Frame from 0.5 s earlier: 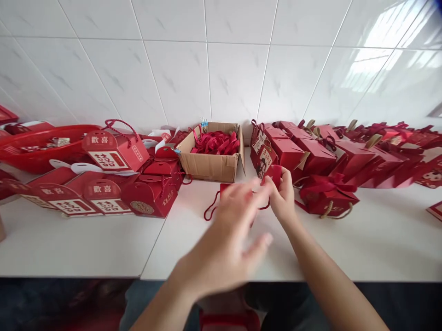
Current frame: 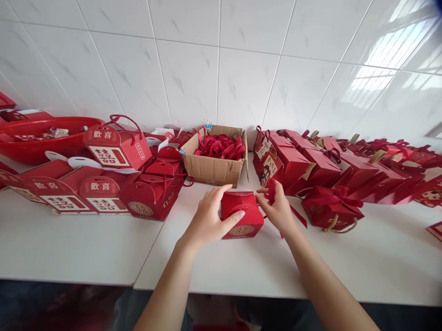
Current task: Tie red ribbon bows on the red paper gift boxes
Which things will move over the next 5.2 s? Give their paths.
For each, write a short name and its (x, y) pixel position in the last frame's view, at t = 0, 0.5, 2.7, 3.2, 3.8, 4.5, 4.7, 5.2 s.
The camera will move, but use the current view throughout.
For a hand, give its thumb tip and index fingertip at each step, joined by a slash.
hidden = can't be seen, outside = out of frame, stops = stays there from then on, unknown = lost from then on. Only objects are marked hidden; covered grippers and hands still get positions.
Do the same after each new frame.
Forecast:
small red gift box with cord handles: (242, 215) (225, 211) (219, 210) (219, 210) (219, 210) (219, 210) (219, 210) (228, 212)
red satin ribbon: (274, 193) (266, 187) (273, 230) (285, 227) (279, 218) (272, 217) (269, 218) (263, 220)
left hand: (241, 212)/(233, 187) (227, 204)/(215, 207) unknown
right hand: (257, 195)/(266, 181) (268, 173)/(267, 175) (299, 147)/(307, 146) (307, 138)/(312, 134) (318, 125)/(322, 127) (237, 197)/(234, 181) (235, 194)/(229, 183) (250, 188)/(246, 189)

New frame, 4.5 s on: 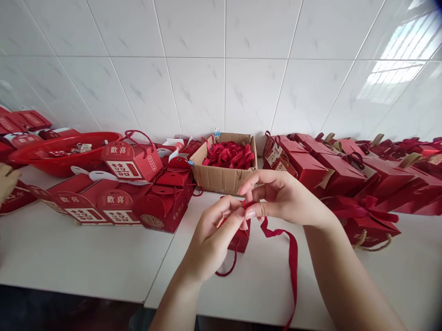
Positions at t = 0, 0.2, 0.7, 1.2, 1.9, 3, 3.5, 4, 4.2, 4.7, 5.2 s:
small red gift box with cord handles: (239, 235) (239, 235) (240, 225) (241, 226) (240, 227) (241, 230) (241, 230) (241, 232) (240, 233) (233, 230) (233, 235)
red satin ribbon: (291, 241) (287, 242) (278, 238) (278, 238) (272, 241) (277, 240) (273, 242) (274, 240) (274, 239) (274, 236) (252, 236)
left hand: (244, 209)/(248, 224) (237, 207)/(239, 221) (230, 211)/(239, 207) (236, 211)/(241, 212) (235, 208)/(238, 214) (245, 220)/(241, 222) (250, 228)/(245, 230) (251, 227)/(243, 227) (251, 228)/(243, 226) (222, 209)/(221, 206) (218, 204)/(216, 200)
right hand: (249, 216)/(245, 198) (247, 213)/(240, 200) (262, 201)/(258, 202) (251, 207)/(249, 206) (245, 195)/(243, 202) (242, 203)/(242, 211) (270, 157)/(267, 162) unknown

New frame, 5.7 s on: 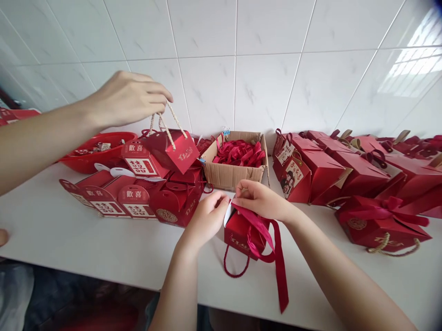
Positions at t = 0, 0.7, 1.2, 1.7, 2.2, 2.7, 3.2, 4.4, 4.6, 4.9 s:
small red gift box with cord handles: (244, 231) (246, 228) (246, 228) (251, 228) (251, 228) (268, 227) stops
red satin ribbon: (262, 230) (226, 197) (224, 201) (230, 206) (247, 208) (248, 209) (249, 209) (260, 154) stops
left hand: (230, 196)/(232, 205) (183, 181)/(187, 183) (128, 184)/(131, 192) (147, 185)/(145, 191) (153, 185)/(150, 190) (178, 185)/(163, 180) (170, 176)/(161, 177) (266, 123)/(261, 128) stops
right hand: (233, 201)/(240, 200) (273, 203)/(273, 201) (277, 217)/(282, 219) (295, 211)/(301, 203) (302, 213)/(306, 206) (315, 207)/(327, 208) (324, 196)/(355, 204) (307, 154)/(305, 132) (302, 156)/(299, 135) (295, 157)/(291, 140)

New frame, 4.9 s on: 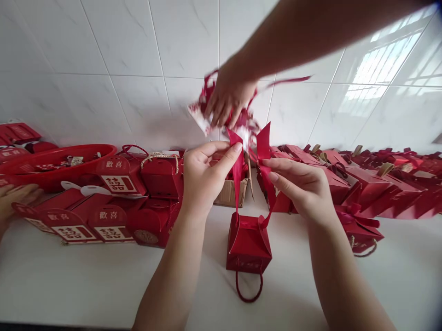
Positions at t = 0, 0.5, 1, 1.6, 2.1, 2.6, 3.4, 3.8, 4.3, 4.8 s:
red satin ribbon: (238, 175) (236, 176) (234, 174) (226, 172) (228, 172) (229, 172) (227, 172) (228, 170) (234, 173) (240, 177)
left hand: (242, 146)/(238, 151) (241, 145)/(238, 148) (239, 144)/(236, 146) (230, 147)/(227, 150) (230, 147)/(227, 148) (231, 146)/(227, 149) (230, 146)/(226, 149) (229, 143)/(226, 147) (237, 144)/(235, 148) (247, 150)/(244, 151)
right hand: (270, 177)/(265, 162) (271, 175)/(269, 161) (274, 172)/(277, 158) (286, 162)/(289, 154) (281, 166)/(284, 157) (281, 166)/(283, 158) (278, 168)/(280, 159) (279, 168)/(282, 159) (282, 165)/(284, 158) (285, 165)/(289, 149)

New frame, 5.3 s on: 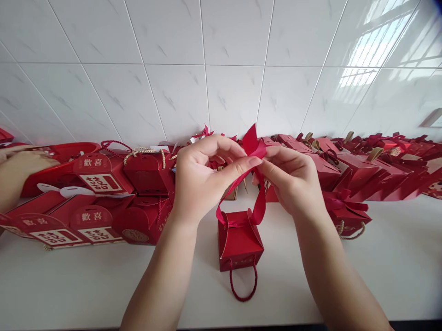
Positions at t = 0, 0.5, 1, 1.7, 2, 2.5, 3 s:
red satin ribbon: (256, 161) (253, 164) (254, 163) (241, 180) (242, 178) (241, 169) (248, 186)
left hand: (260, 159)/(248, 158) (255, 160)/(233, 150) (258, 167)/(242, 164) (243, 181)/(242, 192) (244, 167)/(227, 190) (238, 169)/(229, 187) (214, 204)/(210, 176)
right hand: (258, 161)/(255, 158) (257, 163)/(251, 170) (258, 155)/(254, 171) (252, 189)/(244, 194) (254, 182)/(245, 188) (255, 179)/(243, 178) (289, 189)/(281, 191)

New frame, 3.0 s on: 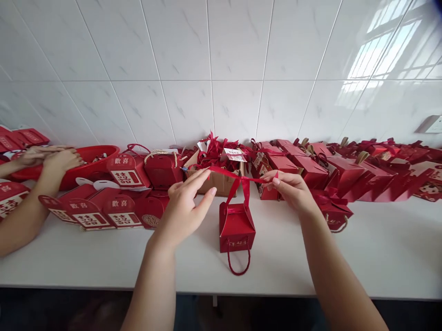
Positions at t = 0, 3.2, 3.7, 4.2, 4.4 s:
red satin ribbon: (242, 178) (238, 216) stops
right hand: (273, 182)/(267, 183) (309, 233)/(306, 234) (312, 232)/(309, 233) (313, 231)/(310, 232) (311, 235)/(311, 231)

